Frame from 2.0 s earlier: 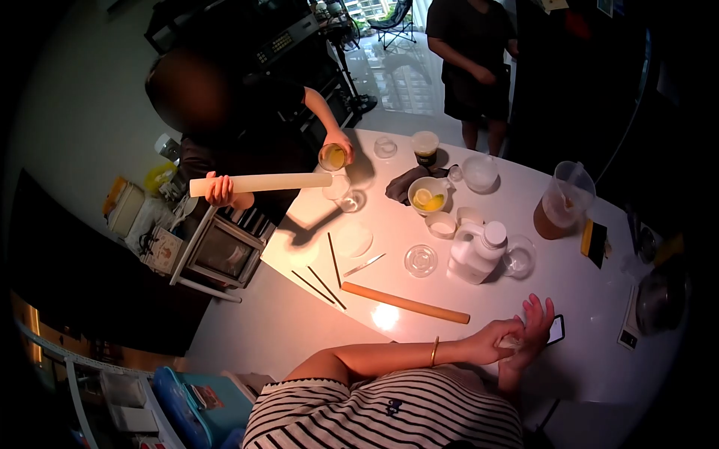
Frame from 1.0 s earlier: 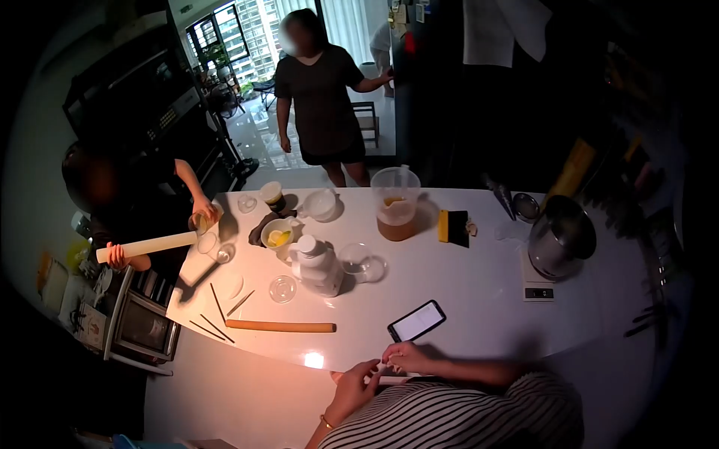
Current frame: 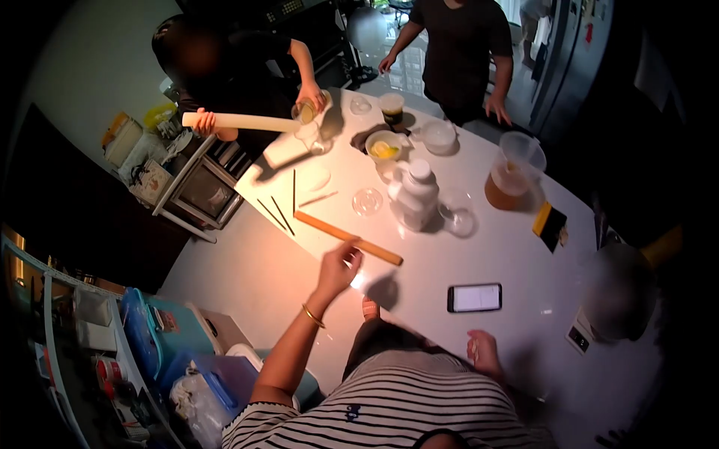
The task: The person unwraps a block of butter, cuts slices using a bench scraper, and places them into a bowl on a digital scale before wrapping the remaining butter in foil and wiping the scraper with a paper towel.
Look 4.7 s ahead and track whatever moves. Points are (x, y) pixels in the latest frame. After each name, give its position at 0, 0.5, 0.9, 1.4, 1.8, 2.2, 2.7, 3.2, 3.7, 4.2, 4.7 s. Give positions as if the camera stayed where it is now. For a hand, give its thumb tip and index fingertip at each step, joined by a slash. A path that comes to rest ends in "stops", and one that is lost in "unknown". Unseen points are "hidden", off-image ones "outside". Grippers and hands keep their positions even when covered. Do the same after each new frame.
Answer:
left hand: (358, 251)/(358, 237) (309, 170)/(305, 165) (357, 129)/(356, 124) (358, 173)/(360, 171) (366, 184)/(369, 182) (367, 204)/(370, 200) (317, 164)/(315, 156) (380, 241)/(385, 240) (452, 299)/(459, 278) (451, 326)/(456, 311) (450, 319)/(460, 306)
right hand: (474, 333)/(469, 335) (433, 316)/(433, 314) (418, 325)/(422, 323) (417, 323)/(421, 327) (422, 302)/(423, 306) (460, 245)/(461, 246) (435, 287)/(432, 290) (459, 329)/(458, 328) (484, 317)/(480, 314) (502, 322)/(498, 318) (509, 313)/(503, 316)

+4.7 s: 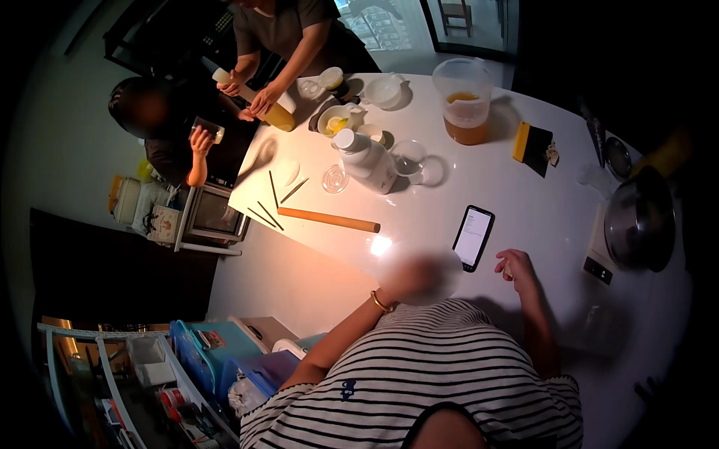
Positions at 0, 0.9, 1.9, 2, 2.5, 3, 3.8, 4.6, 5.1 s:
left hand: (430, 274)/(437, 259) (424, 266)/(431, 252) (420, 265)/(425, 251) (420, 265)/(425, 252) (378, 227)/(379, 223) (295, 150)/(293, 146) (301, 149)/(302, 147) (304, 149)/(306, 147) (307, 149)/(309, 148)
right hand: (505, 253)/(499, 257) (502, 253)/(499, 258) (503, 253)/(499, 258) (503, 253)/(499, 258) (503, 254)/(499, 258) (523, 286)/(524, 282) (526, 270)/(519, 281) (526, 278)/(522, 284) (528, 272)/(520, 281)

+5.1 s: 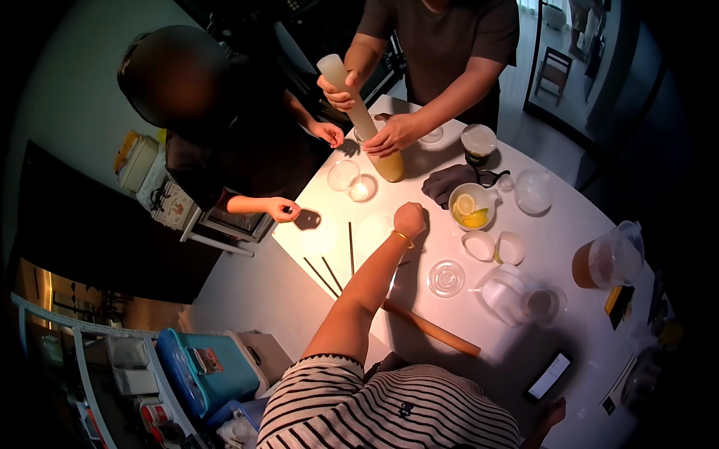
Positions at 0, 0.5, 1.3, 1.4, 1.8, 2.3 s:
left hand: (416, 218)/(417, 216) (419, 222)/(419, 220) (422, 224)/(422, 221) (422, 225)/(422, 222) (425, 230)/(425, 226) (426, 232)/(426, 228)

